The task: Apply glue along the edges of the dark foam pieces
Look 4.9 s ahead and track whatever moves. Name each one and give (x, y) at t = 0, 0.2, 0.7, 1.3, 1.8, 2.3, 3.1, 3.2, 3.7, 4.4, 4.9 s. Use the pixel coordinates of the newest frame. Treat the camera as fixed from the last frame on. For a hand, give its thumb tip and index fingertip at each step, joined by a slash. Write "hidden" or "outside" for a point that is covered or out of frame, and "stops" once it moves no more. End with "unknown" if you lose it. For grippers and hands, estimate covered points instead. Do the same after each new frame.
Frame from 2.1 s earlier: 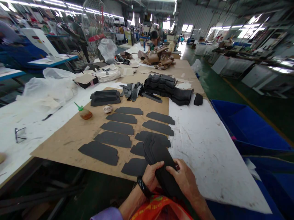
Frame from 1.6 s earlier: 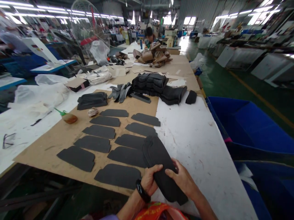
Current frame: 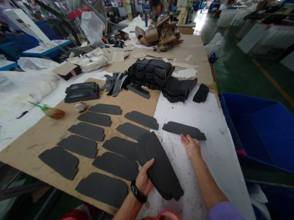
small stack of dark foam pieces: (159, 165) (162, 166) (159, 170) (149, 167) (157, 169) (145, 169) (149, 175) (149, 174) (143, 180) (113, 190) (118, 194)
dark foam piece: hidden hidden (170, 166) (182, 145) (179, 144) stops
dark foam piece: hidden hidden hidden hidden hidden (188, 167) (176, 163) stops
dark foam piece: hidden hidden hidden hidden hidden hidden hidden hidden (192, 167) (169, 183) (170, 182)
left hand: (155, 160)/(159, 158) (158, 161)/(162, 159) (162, 165)/(164, 158) (146, 162)/(150, 157) (160, 167)/(164, 161) (145, 164)/(148, 156) (150, 171)/(154, 167) (152, 173)/(156, 167) (141, 171)/(142, 159) (110, 180)/(116, 166) (116, 184)/(123, 170)
right hand: (186, 133)/(190, 139) (182, 141)/(182, 142) (174, 158)/(178, 159) (182, 148)/(184, 153) (165, 173)/(168, 173) (187, 175)/(191, 180) (159, 183)/(161, 181) (159, 182)/(161, 182) (198, 182)/(195, 181) (155, 191)/(158, 194) (154, 189)/(152, 193)

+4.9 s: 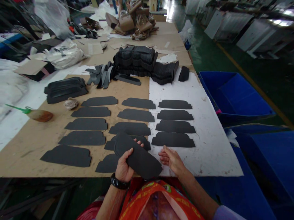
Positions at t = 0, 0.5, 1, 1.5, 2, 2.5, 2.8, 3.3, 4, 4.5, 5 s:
small stack of dark foam pieces: (137, 156) (149, 158) hidden hidden hidden hidden hidden hidden hidden hidden hidden
dark foam piece: hidden hidden (165, 154) (172, 159) (177, 165) (198, 163) (181, 164) (172, 158) (177, 156) stops
dark foam piece: hidden hidden (144, 157) (139, 157) (145, 157) (143, 158) (135, 159) (127, 163) (154, 157) (197, 129) (215, 121)
left hand: (133, 149)/(135, 140) (149, 151)/(150, 143) (146, 151)/(146, 144) (138, 151)/(137, 143) (143, 152)/(142, 144) (139, 152)/(139, 143) (132, 153)/(133, 144) (126, 156)/(127, 146) (153, 150)/(151, 140) (184, 120)/(181, 119) (200, 112)/(196, 113)
right hand: (164, 146)/(163, 152) (157, 157)/(160, 158) (171, 153)/(173, 155) (180, 157)/(181, 159) (187, 164)/(188, 164) (199, 169)/(202, 173) (179, 171)/(183, 174) (167, 165)/(170, 169) (170, 167)/(163, 163) (208, 137)/(205, 141) (208, 125)/(212, 129)

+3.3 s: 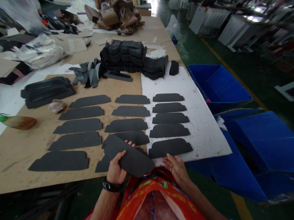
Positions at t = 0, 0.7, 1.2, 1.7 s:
dark foam piece: (129, 156) (155, 146) (191, 117) (206, 108)
left hand: (126, 151)/(126, 142) (152, 141)/(149, 132) (178, 110)/(176, 109) (192, 101)/(188, 103)
right hand: (167, 154)/(170, 157) (170, 154)/(163, 152) (201, 123)/(199, 127) (200, 112)/(204, 115)

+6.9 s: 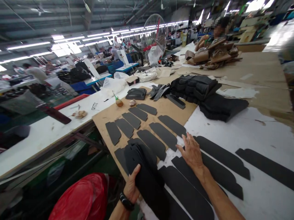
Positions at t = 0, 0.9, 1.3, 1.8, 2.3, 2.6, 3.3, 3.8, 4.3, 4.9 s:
thick stack of dark foam pieces: (146, 177) (131, 162) (130, 165) (130, 160) (136, 166) (145, 165) outside (229, 219) (229, 212) (228, 213)
left hand: (141, 167)/(143, 164) (127, 157)/(134, 154) (126, 158)/(133, 156) (127, 157)/(134, 151) (132, 160)/(140, 156) (142, 160)/(148, 156) (226, 200)/(233, 205) (217, 190)/(228, 199) (217, 185)/(227, 193) (216, 186)/(227, 194)
right hand: (177, 145)/(182, 136) (160, 135)/(163, 129) (145, 153)/(145, 144) (196, 160)/(204, 151) (188, 176)/(196, 164) (184, 177)/(190, 166) outside outside outside outside

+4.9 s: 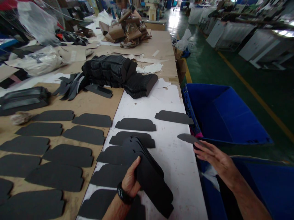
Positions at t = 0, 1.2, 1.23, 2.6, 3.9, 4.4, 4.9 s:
thick stack of dark foam pieces: (149, 174) (144, 173) (144, 173) (154, 181) (133, 205) (153, 203) (168, 197)
dark foam piece: (189, 139) (177, 134) stops
left hand: (141, 159)/(147, 161) (138, 161)/(142, 161) (138, 161)/(142, 161) (142, 158)/(152, 157) (140, 204)/(143, 184) (154, 193)/(153, 186) (168, 192)/(167, 178)
right hand: (206, 150)/(199, 143) (175, 127)/(177, 129) (175, 127)/(177, 129) (155, 179)/(153, 167) (169, 203)/(162, 187) (176, 216)/(176, 207) (179, 186)/(175, 186)

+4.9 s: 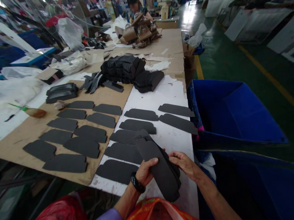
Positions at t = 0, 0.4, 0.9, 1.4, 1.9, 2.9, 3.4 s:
thick stack of dark foam pieces: (159, 165) (158, 160) (155, 162) (154, 161) (157, 163) (153, 170) (142, 174)
left hand: (159, 160)/(161, 153) (157, 158)/(158, 152) (153, 156)/(152, 154) (152, 154)/(152, 153) (155, 156)/(154, 154) (150, 166)/(152, 160) (137, 167)/(136, 162)
right hand: (169, 158)/(167, 160) (164, 153)/(167, 154) (186, 141)/(187, 142) (190, 137)/(191, 137) (166, 155)/(167, 158) (162, 172)/(165, 173) (174, 166)/(176, 171)

